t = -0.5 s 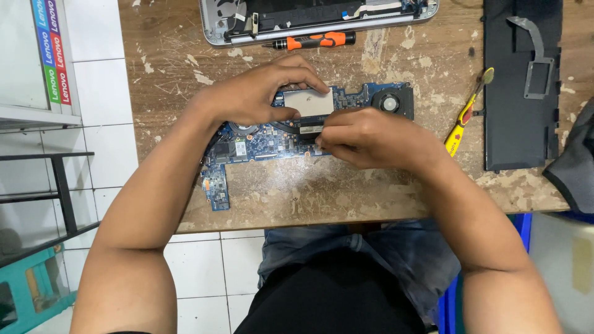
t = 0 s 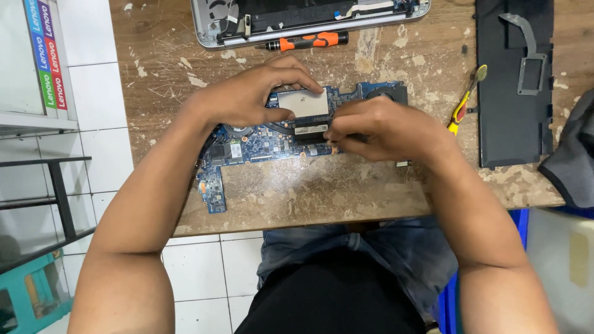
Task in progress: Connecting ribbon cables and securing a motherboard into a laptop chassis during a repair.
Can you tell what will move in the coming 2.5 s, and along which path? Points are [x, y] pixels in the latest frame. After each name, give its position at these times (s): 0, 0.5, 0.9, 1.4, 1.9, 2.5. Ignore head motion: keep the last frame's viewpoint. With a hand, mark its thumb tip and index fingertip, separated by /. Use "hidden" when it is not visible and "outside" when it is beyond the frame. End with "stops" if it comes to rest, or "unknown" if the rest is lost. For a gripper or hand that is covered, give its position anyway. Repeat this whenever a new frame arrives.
right hand: [332, 142]/[339, 144] [339, 145]/[347, 146] [335, 147]/[343, 149] [328, 158]/[333, 158] [313, 152]/[326, 151] [314, 155]/[319, 155]

